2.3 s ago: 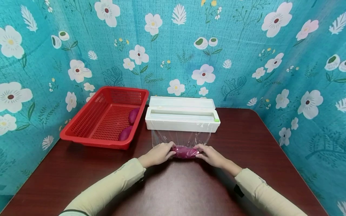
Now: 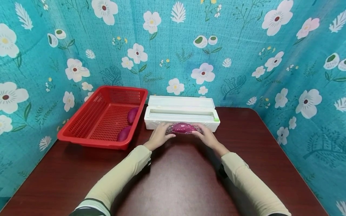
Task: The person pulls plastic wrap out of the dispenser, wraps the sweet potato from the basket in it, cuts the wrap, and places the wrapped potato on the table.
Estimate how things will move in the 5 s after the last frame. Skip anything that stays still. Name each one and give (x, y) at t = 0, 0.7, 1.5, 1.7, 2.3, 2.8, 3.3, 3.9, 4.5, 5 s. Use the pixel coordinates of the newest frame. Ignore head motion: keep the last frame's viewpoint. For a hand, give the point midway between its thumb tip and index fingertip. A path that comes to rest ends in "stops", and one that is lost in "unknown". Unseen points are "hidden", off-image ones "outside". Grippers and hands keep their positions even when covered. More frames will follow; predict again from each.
purple sweet potato: (183, 128) (183, 129) (182, 130) (182, 132) (183, 134) (186, 135) (183, 133) stops
clear plastic wrap sheet: (183, 127) (183, 128) (182, 129) (182, 131) (183, 133) (188, 133) (174, 133) stops
left hand: (177, 130) (177, 129) (176, 132) (174, 133) (175, 133) (184, 130) (200, 123) (214, 120) (218, 118) (219, 119)
right hand: (194, 129) (194, 130) (193, 133) (194, 134) (195, 134) (216, 123) (215, 124) (213, 125) (212, 124) (218, 124)

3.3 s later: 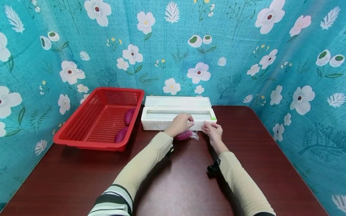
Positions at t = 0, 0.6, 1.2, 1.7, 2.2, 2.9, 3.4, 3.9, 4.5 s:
left hand: (196, 123) (211, 119) (214, 116) (215, 118) (217, 117) (214, 118) stops

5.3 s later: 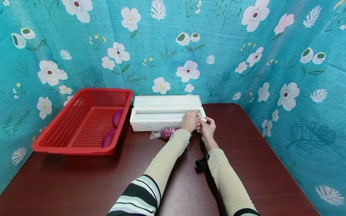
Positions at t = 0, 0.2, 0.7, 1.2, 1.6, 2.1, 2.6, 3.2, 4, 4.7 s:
green cutter slider: hidden hidden hidden hidden hidden (148, 118) hidden hidden (133, 119) (133, 119)
left hand: (203, 118) (202, 118) (195, 118) (169, 117) (154, 117) (153, 116) (145, 116) (140, 115) (163, 130) (165, 134)
right hand: (205, 119) (205, 119) (206, 119) (205, 118) (205, 118) (205, 118) (204, 118) (204, 118) (196, 126) (188, 130)

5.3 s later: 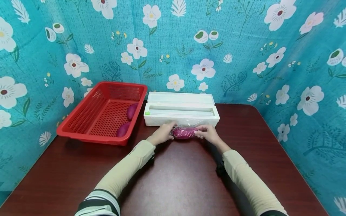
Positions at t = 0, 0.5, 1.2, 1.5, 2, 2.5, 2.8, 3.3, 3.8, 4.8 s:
purple sweet potato: (184, 133) (185, 134) (186, 137) (186, 136) (186, 135) (186, 137) (187, 138) (188, 138) (188, 137) (224, 127)
clear plastic wrap sheet: (184, 131) (185, 134) (186, 136) (186, 136) (186, 135) (186, 137) (187, 138) (188, 137) (188, 136) (224, 126)
left hand: (179, 132) (178, 134) (181, 137) (180, 137) (181, 134) (178, 141) (178, 140) (178, 139) (182, 133) (181, 133)
right hand: (198, 131) (197, 136) (198, 134) (196, 138) (196, 133) (196, 139) (198, 139) (198, 138) (201, 140) (233, 131)

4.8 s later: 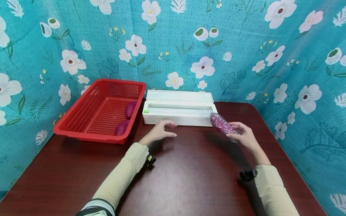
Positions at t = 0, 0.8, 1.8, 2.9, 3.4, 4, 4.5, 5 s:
purple sweet potato: (223, 125) (233, 124) (232, 124) (236, 124) stops
clear plastic wrap sheet: (223, 125) (232, 123) (231, 122) (235, 123) stops
left hand: (180, 131) (180, 136) (181, 139) (178, 128) (169, 113) (164, 111) stops
right hand: (232, 129) (240, 130) (238, 128) (245, 125) (224, 113) (211, 113) stops

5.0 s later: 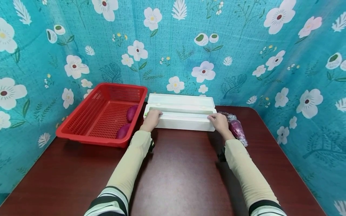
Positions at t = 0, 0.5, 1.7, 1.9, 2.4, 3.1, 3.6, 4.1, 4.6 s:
clear plastic wrap sheet: hidden hidden (184, 114) (184, 114) (184, 113) (183, 110) (183, 107) (185, 103) (186, 100)
left hand: (163, 114) (163, 113) (164, 108) (163, 109) (160, 107) (159, 103) (160, 97) (160, 90) (160, 84)
right hand: (212, 116) (212, 116) (212, 115) (212, 115) (212, 115) (213, 110) (216, 104) (219, 97) (222, 92)

